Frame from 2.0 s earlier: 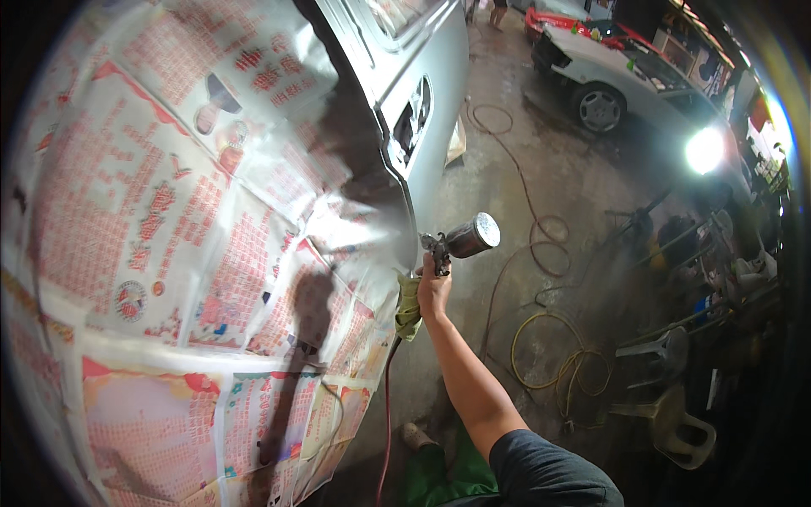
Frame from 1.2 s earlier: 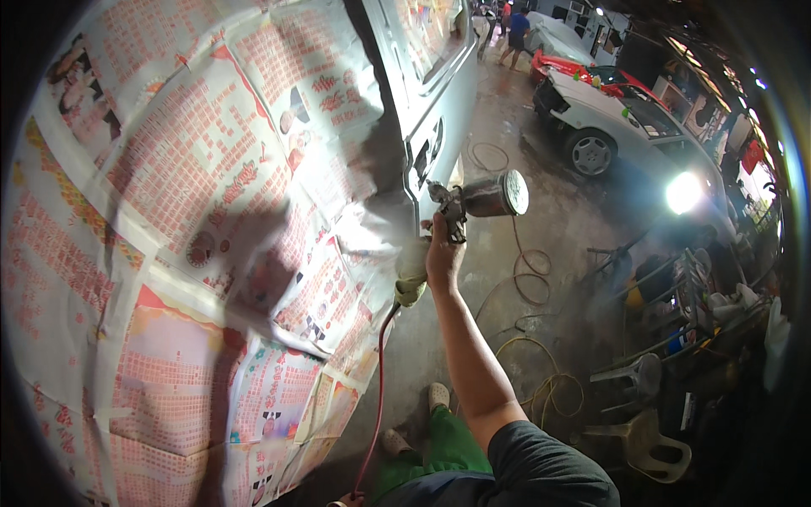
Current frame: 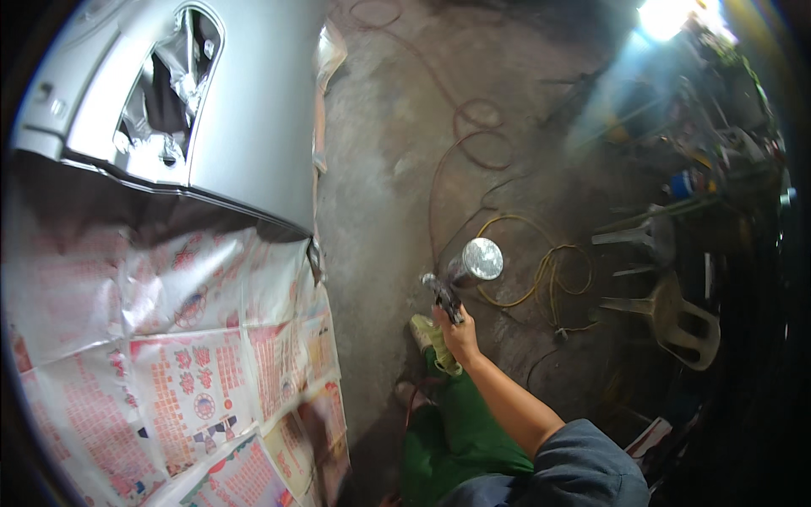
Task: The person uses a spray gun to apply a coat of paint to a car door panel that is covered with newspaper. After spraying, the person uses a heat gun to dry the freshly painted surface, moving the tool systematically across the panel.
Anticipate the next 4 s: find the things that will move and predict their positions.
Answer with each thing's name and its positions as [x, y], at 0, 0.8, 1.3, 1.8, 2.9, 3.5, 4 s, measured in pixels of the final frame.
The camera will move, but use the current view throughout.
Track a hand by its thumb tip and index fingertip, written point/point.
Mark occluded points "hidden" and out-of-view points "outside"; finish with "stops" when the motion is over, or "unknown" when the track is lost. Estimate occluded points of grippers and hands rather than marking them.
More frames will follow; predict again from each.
metal paint spray gun: [459, 279] [602, 495] [663, 447] [691, 428] [737, 343] [695, 324] [675, 321]
red air hose: [409, 412] hidden hidden [566, 395] [656, 340] [682, 272] [656, 227]
left hand: [396, 496]/[392, 493] [530, 480]/[533, 478] [619, 443]/[625, 442] [554, 399]/[544, 381] [530, 311]/[525, 321] [691, 220]/[675, 230] [643, 240]/[631, 239]
right hand: [437, 310]/[439, 305] [546, 506]/[573, 479] [629, 455]/[635, 432] [670, 424]/[665, 415] [728, 341]/[720, 338] [683, 323]/[675, 323] [664, 317]/[655, 319]

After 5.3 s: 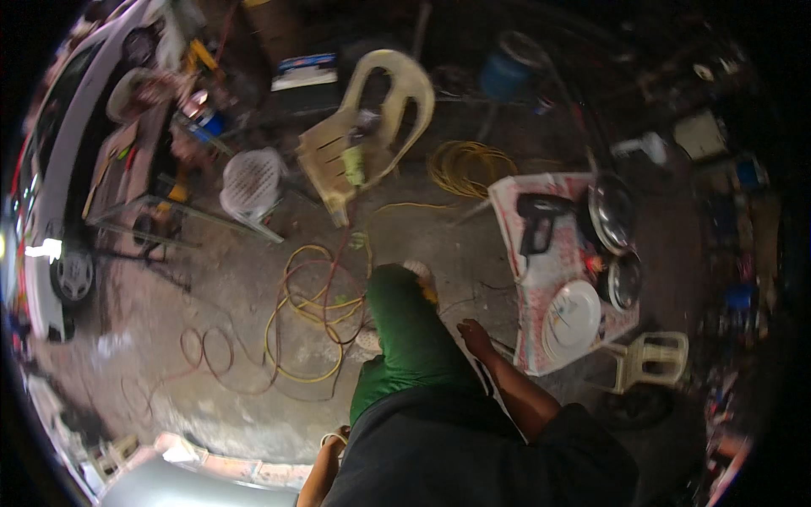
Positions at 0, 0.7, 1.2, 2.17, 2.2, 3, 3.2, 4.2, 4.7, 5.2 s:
black heat gun: [541, 215] [542, 208] [518, 278] [767, 355] [760, 360] outside outside [157, 452] [102, 432] [80, 424]
black power cord: hidden [475, 313] [487, 372] [517, 418] [516, 417] [401, 470] [363, 495] [261, 484] [201, 450] [158, 444]
left hand: [352, 426]/[356, 425] [357, 429]/[354, 425] [409, 427]/[393, 421] [434, 395]/[431, 392] [433, 393]/[431, 390] [371, 474]/[368, 469] outside/[346, 506] outside [262, 483]/[266, 482] [234, 466]/[243, 466]
right hand: [458, 327]/[464, 323] [519, 222]/[540, 218] [519, 295]/[523, 268] [725, 428]/[743, 358] [720, 433]/[737, 363] outside/[449, 486] outside/[309, 480] [193, 465]/[178, 451] [118, 433]/[113, 428] [91, 428]/[90, 422]

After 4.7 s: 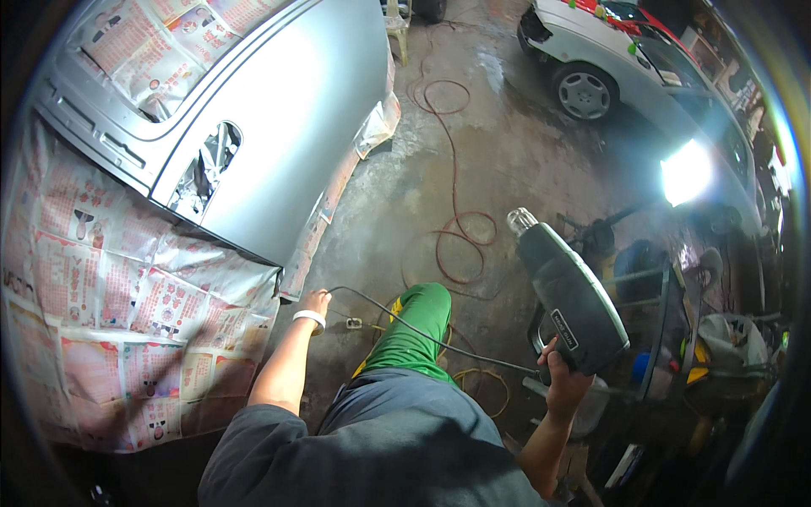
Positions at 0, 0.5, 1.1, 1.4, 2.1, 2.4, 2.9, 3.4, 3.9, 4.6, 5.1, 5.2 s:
black heat gun: [570, 304] [553, 140] [468, 20] outside outside outside outside hidden hidden hidden hidden hidden
black power cord: [431, 338] [447, 233] [430, 140] [428, 100] [401, 38] outside outside outside outside outside outside outside
left hand: [328, 296]/[325, 294] [356, 255]/[350, 263] [359, 221]/[358, 231] [370, 220]/[369, 223] [369, 165]/[369, 170] [369, 116]/[369, 121] [370, 48]/[374, 55] [365, 21]/[368, 23] [364, 13]/[367, 11] [340, 53]/[340, 48] [323, 69]/[319, 65] [320, 72]/[316, 67]
right hand: [553, 355]/[561, 338] [547, 180]/[547, 171] [472, 40]/[477, 35] outside outside outside outside outside unknown

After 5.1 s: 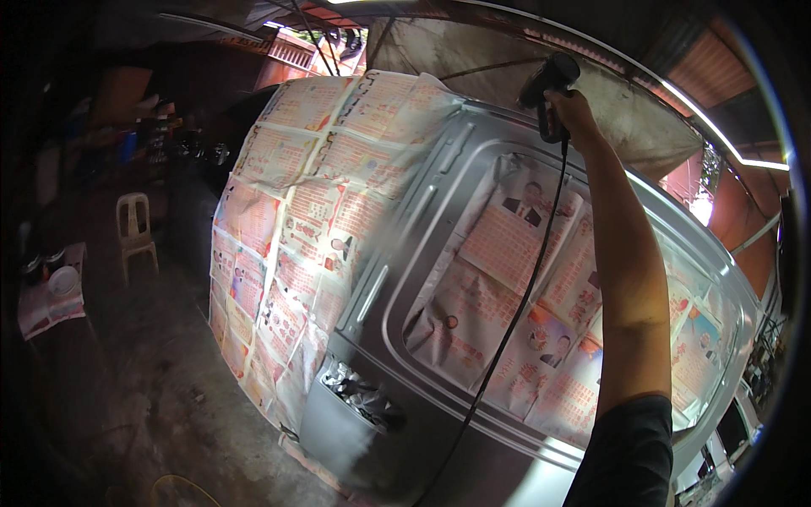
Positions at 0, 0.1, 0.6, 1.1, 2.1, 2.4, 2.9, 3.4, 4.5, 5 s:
black heat gun: [553, 81] [535, 75] [514, 77] [669, 163] hidden hidden hidden hidden [689, 503] hidden
black power cord: [509, 332] [496, 326] [519, 328] [651, 404] [704, 479] [704, 488] hidden hidden outside outside
right hand: [544, 90]/[546, 100] [528, 85]/[532, 94] [512, 92]/[517, 96] [678, 167]/[676, 174] unknown

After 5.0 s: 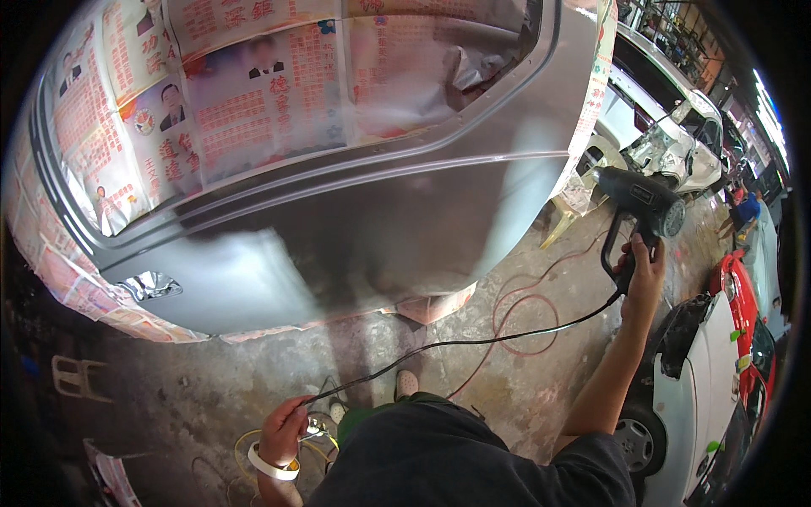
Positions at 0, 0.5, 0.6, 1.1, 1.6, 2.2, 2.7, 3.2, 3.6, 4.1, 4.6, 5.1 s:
black heat gun: [640, 203] [519, 208] [468, 214] [204, 260] [112, 296] [145, 322] [323, 302] [545, 250] [610, 249] [537, 276] [335, 321] [194, 333]
black power cord: [463, 342] [353, 379] [323, 387] [217, 399] [177, 408] [230, 418] [304, 396] [386, 370] [414, 367] [374, 390] [284, 414] [225, 417]
left hand: [301, 410]/[311, 399] [249, 426]/[257, 417] [239, 430]/[247, 422] [211, 446]/[216, 438] [208, 461]/[214, 455] [235, 456]/[243, 452] [262, 440]/[271, 439] [292, 434]/[298, 434] [305, 445]/[309, 446] [292, 449]/[296, 450] [258, 458]/[263, 460] [239, 463]/[244, 464]
right hand: [638, 235]/[640, 236] [527, 260]/[536, 252] [475, 272]/[491, 258] [215, 308]/[234, 287] [125, 330]/[127, 301] [160, 360]/[166, 330] [316, 359]/[339, 328] [527, 291]/[534, 283] [588, 267]/[597, 267] [515, 314]/[527, 305] [328, 370]/[339, 359] [202, 376]/[210, 359]

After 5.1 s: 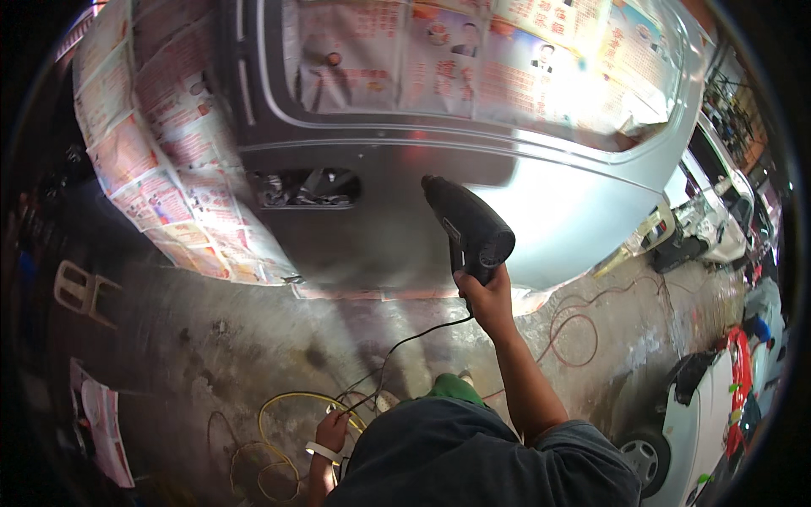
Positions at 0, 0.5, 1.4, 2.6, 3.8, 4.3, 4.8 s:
black heat gun: [470, 228] [311, 214] [480, 241] [664, 264] [515, 255] [397, 253] [529, 264]
black power cord: [395, 347] [339, 354] [432, 346] [562, 329] [437, 350] [382, 351] [453, 342]
left hand: [346, 417]/[348, 418] [331, 426]/[336, 427] [367, 408]/[367, 411] [440, 388]/[436, 392] [373, 412]/[371, 414] [354, 414]/[352, 415] [381, 396]/[376, 398]
right hand: [460, 275]/[470, 260] [315, 256]/[329, 224] [481, 288]/[497, 253] [651, 277]/[654, 275] [508, 296]/[513, 283] [407, 297]/[416, 270] [523, 303]/[528, 287]

